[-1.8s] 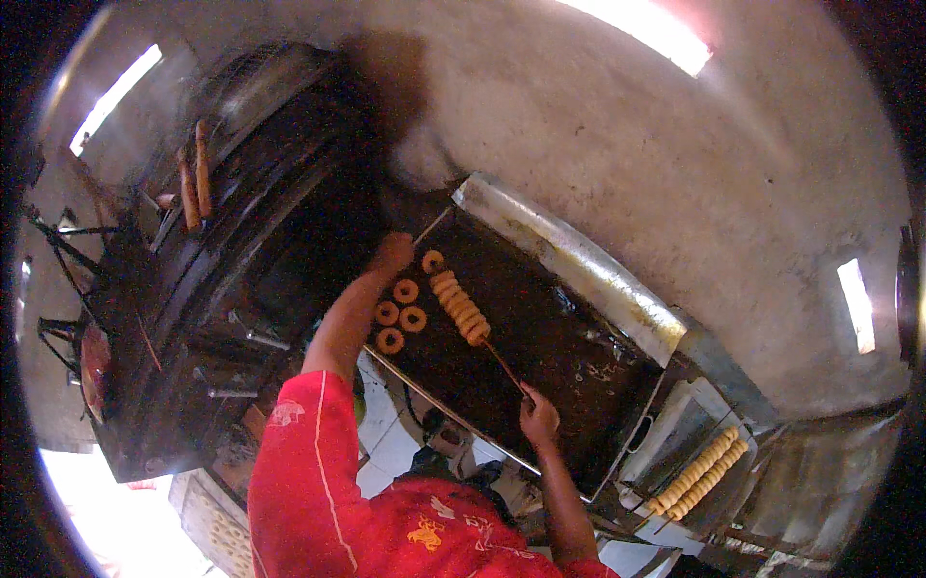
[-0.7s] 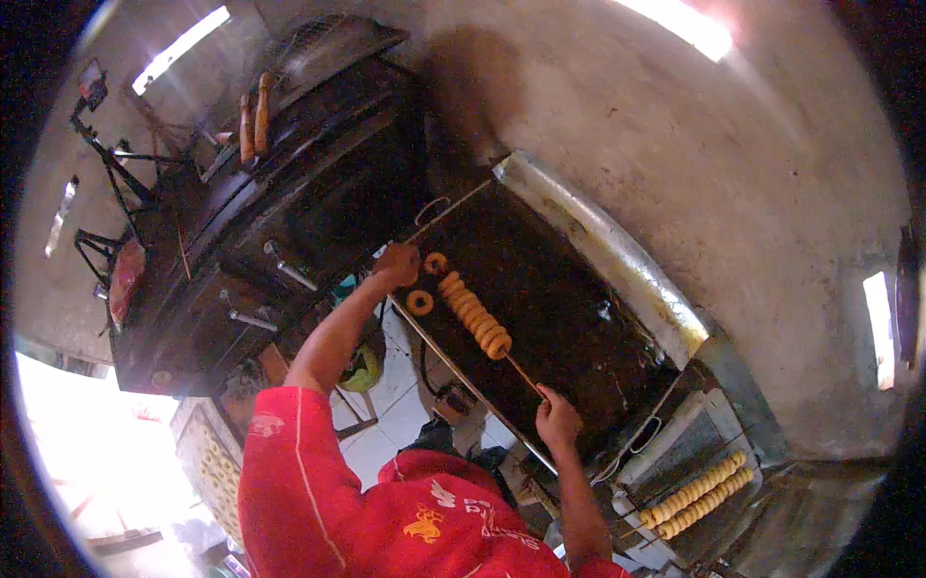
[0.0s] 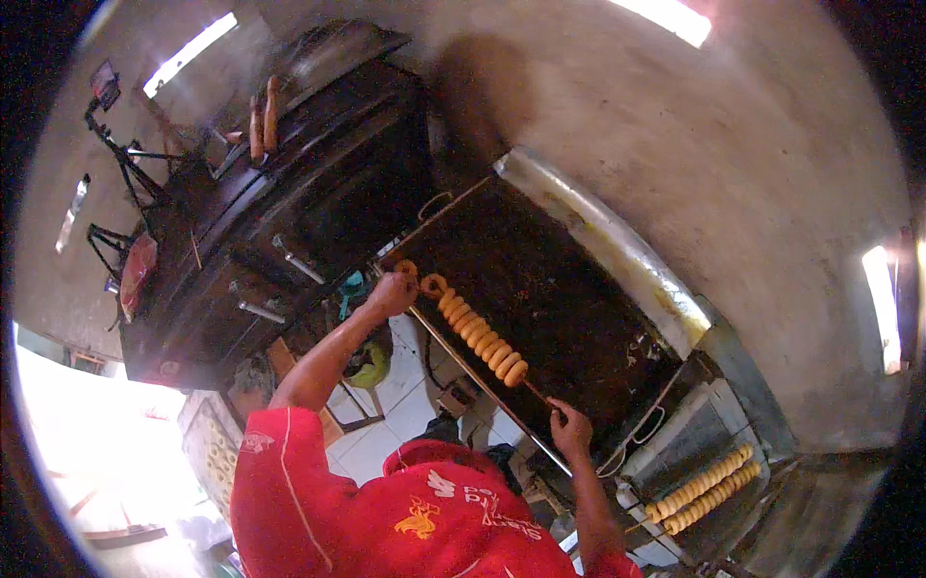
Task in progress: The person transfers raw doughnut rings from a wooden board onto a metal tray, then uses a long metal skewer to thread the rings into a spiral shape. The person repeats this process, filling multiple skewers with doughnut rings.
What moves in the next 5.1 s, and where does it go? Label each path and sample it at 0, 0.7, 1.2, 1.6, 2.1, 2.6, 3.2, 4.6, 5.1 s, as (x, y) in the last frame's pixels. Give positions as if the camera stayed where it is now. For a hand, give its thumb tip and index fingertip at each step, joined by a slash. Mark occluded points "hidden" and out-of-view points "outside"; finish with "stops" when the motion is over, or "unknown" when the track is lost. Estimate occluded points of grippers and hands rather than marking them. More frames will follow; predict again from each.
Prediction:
long metal skewer with fried doughnuts: (488, 344) (467, 328) (483, 279) (572, 248) (633, 258) (585, 349) (718, 511) (708, 505) (708, 505)
thin wooden stick: hidden hidden hidden (433, 161) (338, 315) (371, 346) (544, 430) hidden hidden
floured wooden board: (214, 454) (214, 454) (214, 454) (214, 454) (214, 454) (214, 454) (214, 454) (214, 454) (226, 477)
left hand: (414, 277)/(411, 279) (397, 261)/(391, 260) (416, 203)/(415, 203) (394, 181)/(393, 176) (317, 321)/(322, 322) (340, 348)/(344, 349) (513, 429)/(515, 426) (311, 465)/(310, 456) (282, 555)/(281, 549)
right hand: (553, 407)/(549, 395) (536, 388)/(532, 374) (529, 373)/(535, 374) (598, 354)/(602, 361) (660, 369)/(665, 373) (556, 395)/(554, 400) (675, 526)/(673, 530) (192, 480)/(189, 470) (276, 496)/(280, 494)

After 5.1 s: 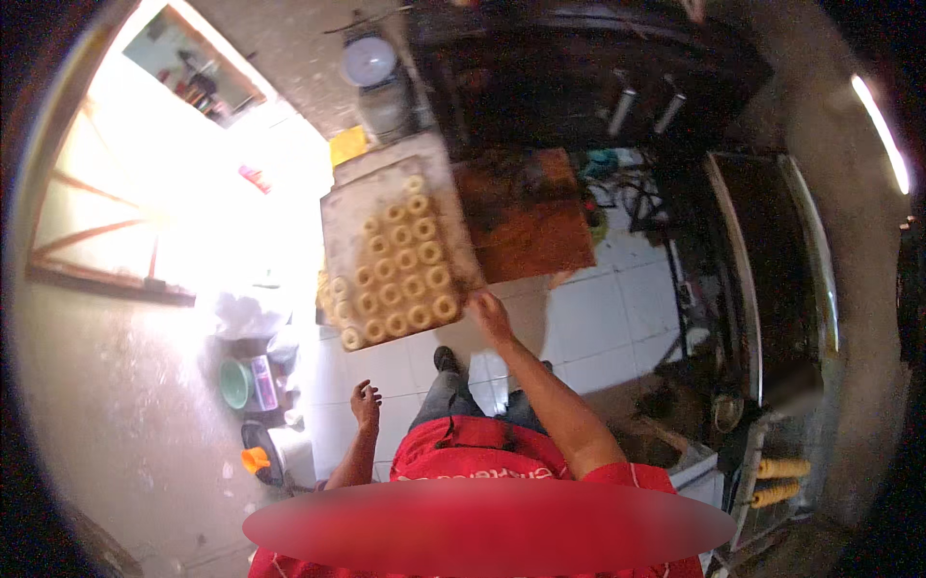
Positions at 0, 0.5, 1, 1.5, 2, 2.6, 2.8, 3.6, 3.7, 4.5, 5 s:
floured wooden board: (391, 253) (405, 255) (464, 301) (580, 318) (649, 272) (677, 251) (682, 255) (676, 250) (677, 252) (666, 237) (672, 240)
left hand: (373, 383)/(374, 376) (327, 377)/(328, 371) (350, 339)/(353, 340) (453, 250)/(471, 266) (570, 247)/(559, 231) (606, 203)/(598, 207) (610, 218)/(601, 230) (602, 229)/(597, 239) (604, 222)/(598, 228) (594, 204)/(593, 209) (599, 215)/(581, 209)
right hand: (468, 298)/(467, 299) (411, 334)/(405, 335) (522, 375)/(517, 369) (664, 407)/(652, 401) (738, 326)/(740, 325) (748, 273)/(749, 260) (737, 254)/(738, 242) (757, 255)/(759, 248) (766, 256)/(771, 246) (643, 290)/(640, 296) (621, 309)/(621, 316)

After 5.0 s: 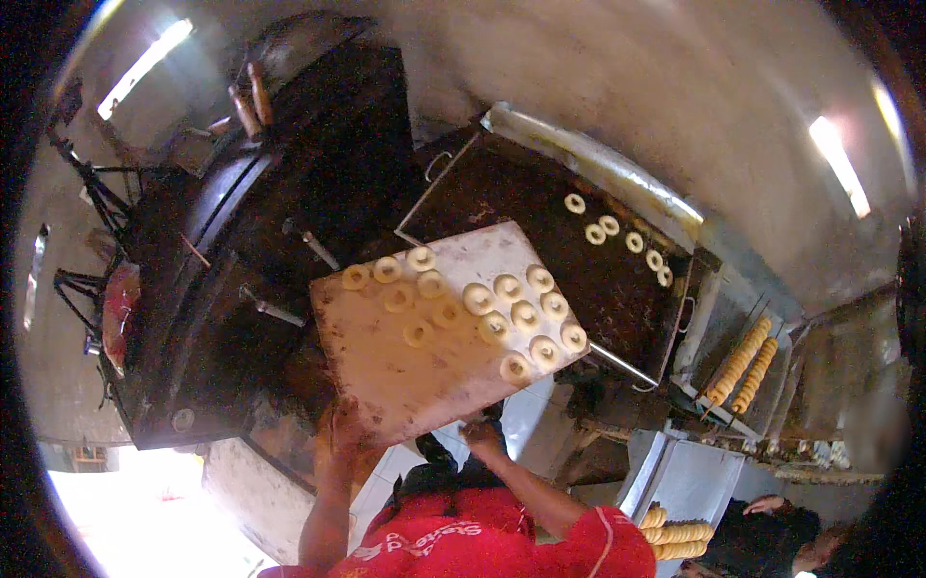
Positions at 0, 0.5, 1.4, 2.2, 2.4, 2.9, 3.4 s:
floured wooden board: (446, 331) (476, 339) (461, 339) (436, 320) (440, 304) (424, 335) (428, 334)
left hand: (355, 403)/(344, 397) (390, 403)/(392, 400) (389, 418)/(397, 421) (358, 375)/(367, 378) (351, 351)/(356, 349) (358, 428)/(336, 410) (351, 419)/(345, 414)
right hand: (455, 433)/(462, 432) (463, 280)/(456, 261) (496, 252)/(500, 243) (514, 229)/(508, 215) (496, 228)/(484, 213) (545, 288)/(537, 269) (535, 272)/(526, 257)

